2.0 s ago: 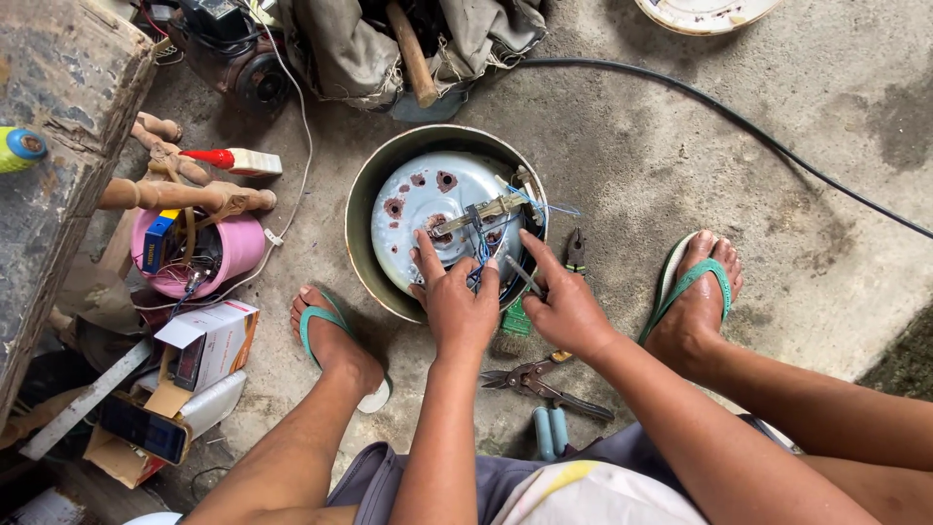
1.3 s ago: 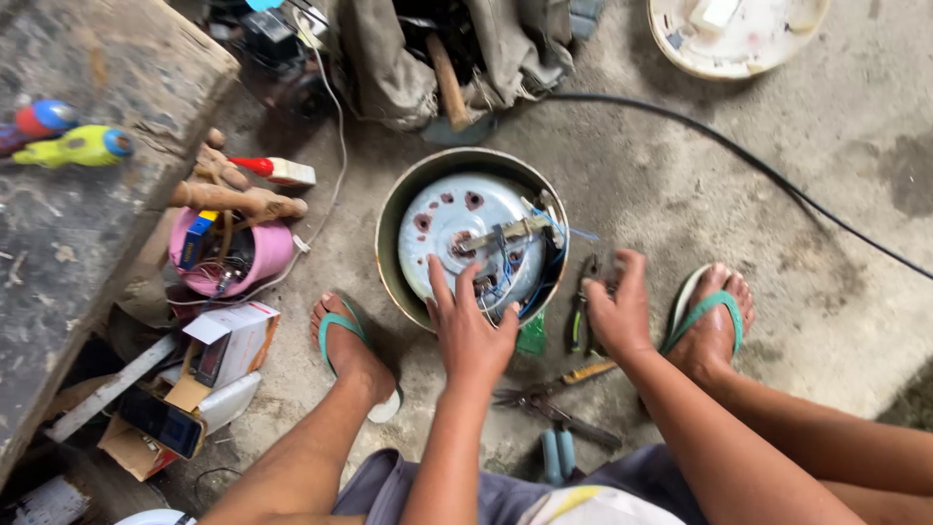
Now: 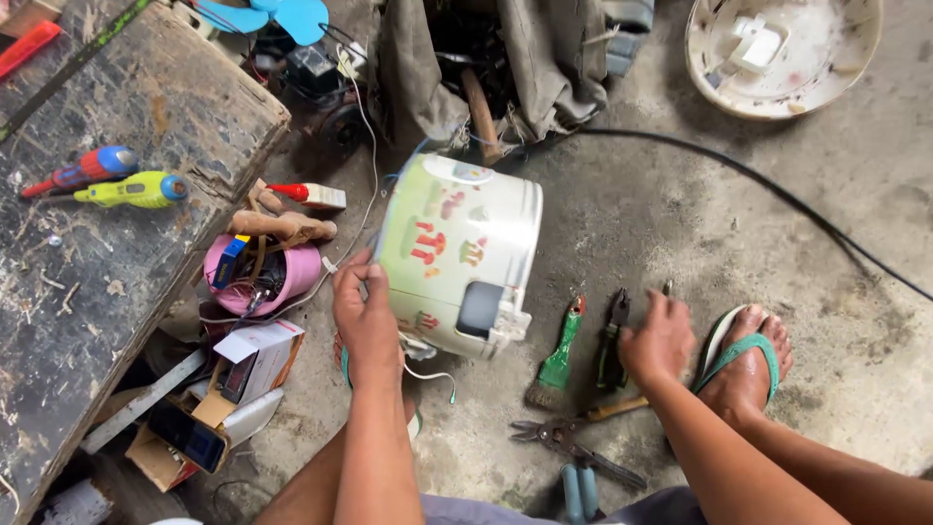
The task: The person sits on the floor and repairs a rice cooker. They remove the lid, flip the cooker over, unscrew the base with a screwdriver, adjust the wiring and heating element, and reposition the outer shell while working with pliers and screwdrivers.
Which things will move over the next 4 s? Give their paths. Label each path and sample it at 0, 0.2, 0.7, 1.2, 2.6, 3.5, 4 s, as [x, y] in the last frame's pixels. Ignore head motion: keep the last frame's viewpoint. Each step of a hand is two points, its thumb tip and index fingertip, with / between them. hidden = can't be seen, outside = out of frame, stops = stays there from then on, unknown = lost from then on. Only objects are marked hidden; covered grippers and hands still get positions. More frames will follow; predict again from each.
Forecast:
green and white rice cooker body: [456, 255] [422, 262] [423, 272] [488, 320] [471, 313] [478, 307] [485, 311]
screwdriver with red and white handle: [669, 296] [656, 329] stops
left hand: [377, 267]/[383, 272] [341, 280]/[348, 280] [358, 296]/[356, 294] [463, 359]/[430, 357] [397, 370]/[380, 310] [397, 331]/[388, 300] [411, 337]/[395, 304]
right hand: [630, 328]/[651, 290] [546, 324]/[537, 305] [486, 355]/[485, 332] [574, 299]/[585, 246] [563, 316]/[562, 277] [555, 327]/[566, 286] [574, 313]/[569, 288]

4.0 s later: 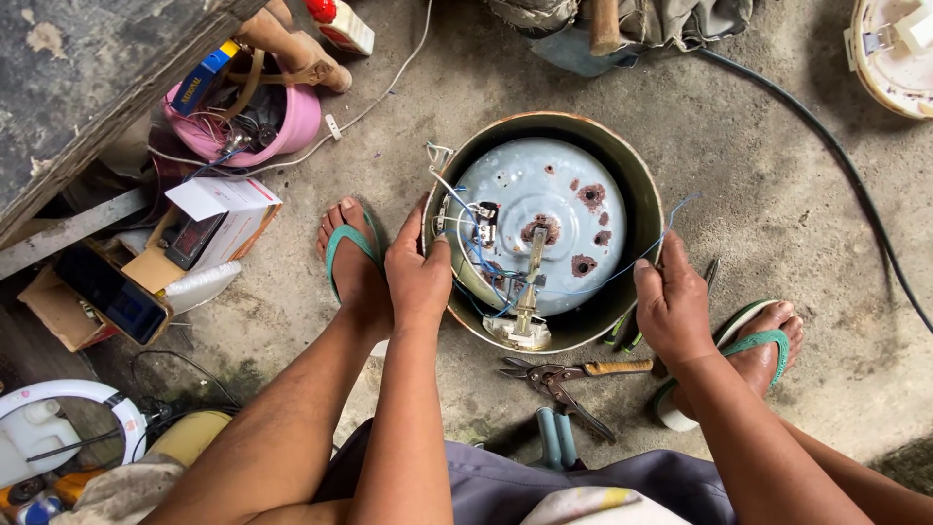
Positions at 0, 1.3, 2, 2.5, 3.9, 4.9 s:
green and white rice cooker body: [541, 232] [605, 221] [612, 197] [593, 211] [604, 199] [613, 202]
left hand: [440, 238]/[429, 192] [508, 248]/[497, 160] [540, 287]/[523, 251] [504, 264]/[500, 258] [478, 231]/[475, 220] [503, 236]/[496, 227]
right hand: [645, 263]/[646, 232] [688, 261]/[690, 244] [690, 259]/[707, 219] [679, 271]/[699, 230] [676, 272]/[698, 231] [687, 272]/[702, 232]

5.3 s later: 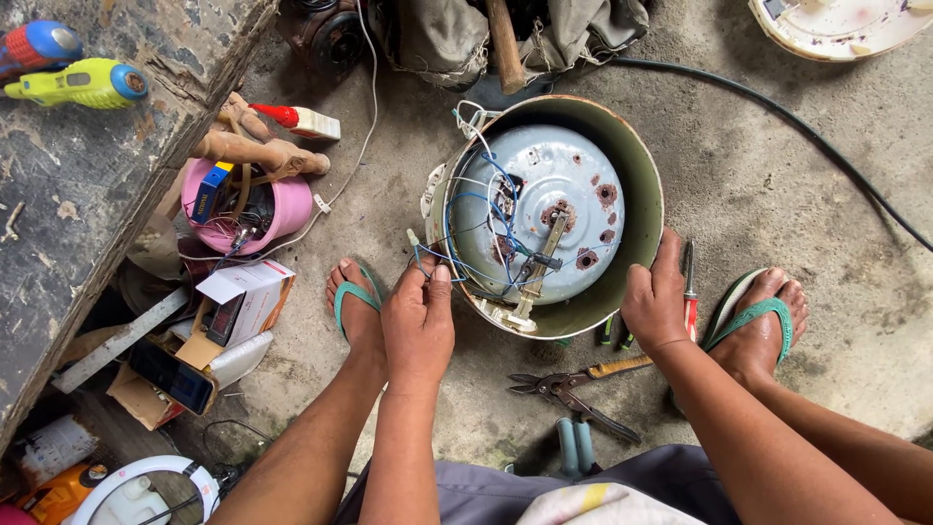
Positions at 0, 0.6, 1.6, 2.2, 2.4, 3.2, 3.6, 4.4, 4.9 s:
green and white rice cooker body: [548, 217] [546, 217] [528, 228] [523, 238] [533, 242] [552, 209] [576, 229] [527, 252] [502, 259]
left hand: [444, 267]/[444, 258] [441, 267]/[442, 265] [422, 280]/[429, 292] [415, 291]/[424, 297] [424, 296]/[426, 305] [473, 280]/[464, 253] [483, 289]/[387, 258] [456, 270]/[439, 238] [446, 267]/[382, 235]
right hand: [643, 267]/[649, 225] [643, 266]/[647, 225] [627, 269]/[634, 224] [619, 279]/[629, 234] [626, 282]/[636, 236] [660, 246]/[658, 205] [684, 257]/[679, 223] [608, 298]/[583, 321] [581, 316]/[565, 331]

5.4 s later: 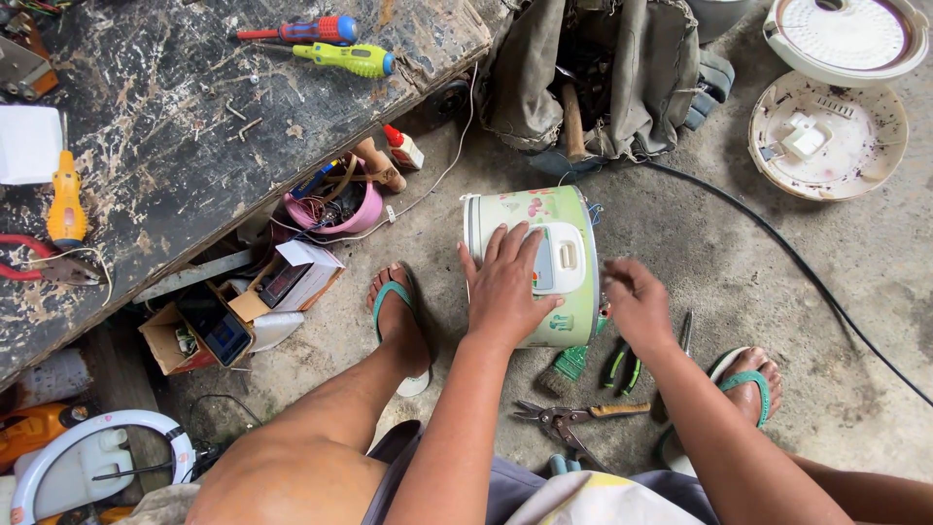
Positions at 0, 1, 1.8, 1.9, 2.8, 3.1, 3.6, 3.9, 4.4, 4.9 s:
green and white rice cooker body: [532, 267] [532, 272] [582, 284] [568, 282] [541, 294] [537, 293] [541, 261] [557, 264] [553, 256] [553, 244]
left hand: [558, 307]/[537, 231] [554, 313]/[536, 231] [520, 330]/[499, 252] [498, 332]/[480, 258] [457, 320]/[455, 287] [450, 315]/[449, 288] [474, 288]/[490, 285] [490, 278]/[504, 280] [503, 281]/[488, 266] [519, 287]/[506, 250]
right hand: [609, 282]/[607, 265] [569, 303]/[590, 265] [532, 336]/[534, 271] [522, 350]/[525, 289] [509, 382]/[505, 373] [508, 382]/[509, 376] [601, 238]/[597, 243] [616, 238]/[613, 242] [603, 212]/[601, 227] [600, 184]/[596, 199]

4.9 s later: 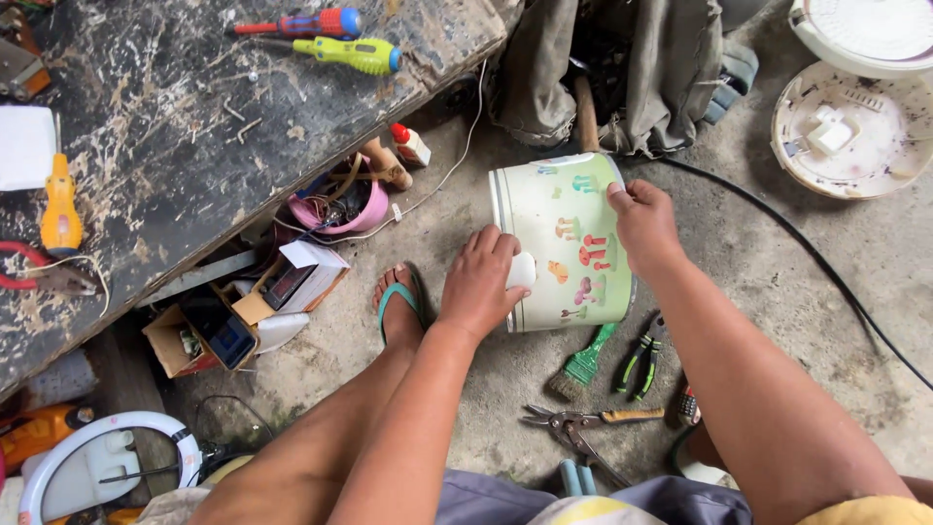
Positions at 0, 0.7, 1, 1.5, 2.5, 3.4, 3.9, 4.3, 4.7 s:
green and white rice cooker body: [563, 244] [623, 225] [642, 238] [649, 240] [645, 236] [601, 234] [571, 251] [569, 268] [568, 225]
left hand: [527, 288]/[514, 250] [645, 289]/[640, 275] [678, 325]/[662, 301] [679, 328]/[665, 307] [618, 316]/[620, 298] [574, 276]/[554, 260] [511, 255]/[510, 263] [518, 248]/[514, 252] [517, 261]/[512, 253]
right hand: [613, 181]/[609, 196] [748, 197]/[737, 220] [759, 235]/[744, 255] [763, 243]/[749, 263] [760, 233]/[748, 249] [676, 192]/[670, 211] [634, 225]/[636, 238] [629, 258]/[630, 262] [617, 278]/[618, 275]

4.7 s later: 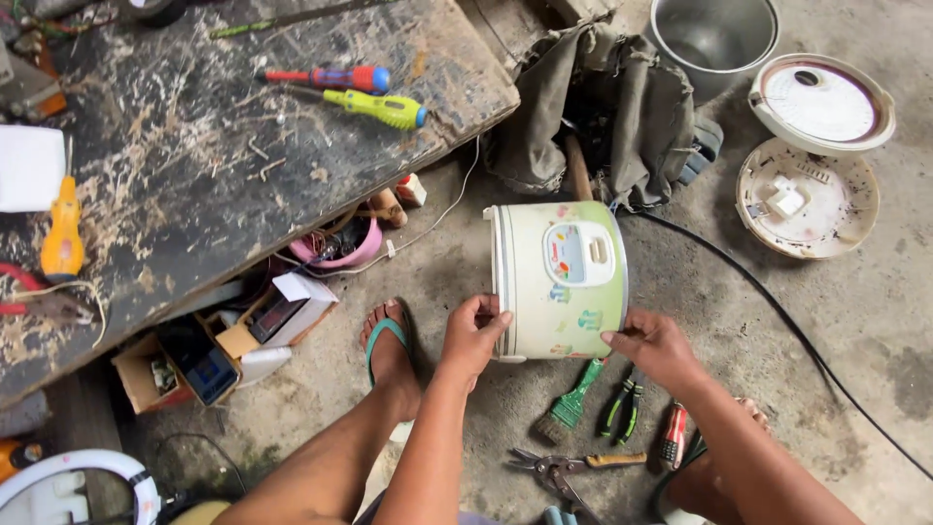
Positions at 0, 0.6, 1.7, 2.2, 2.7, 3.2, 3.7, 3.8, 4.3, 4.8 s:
green and white rice cooker body: [558, 281] [567, 318] [582, 399] [592, 357] [585, 343] [580, 346] [580, 348] [582, 351] [584, 354] [587, 318]
left hand: [510, 314]/[505, 307] [519, 333]/[509, 334] [515, 367]/[516, 374] [528, 369]/[527, 367] [538, 358]/[522, 349] [526, 341]/[519, 348] [523, 343]/[517, 354] [522, 346]/[515, 356] [528, 360]/[527, 349] [538, 355]/[538, 341]
right hand: [605, 333]/[606, 330] [618, 342]/[626, 348] [641, 441]/[640, 435] [638, 409]/[645, 401] [631, 398]/[634, 392] [643, 365]/[645, 380] [643, 365]/[648, 385] [642, 368]/[645, 386] [645, 373]/[651, 385] [650, 366]/[654, 375]

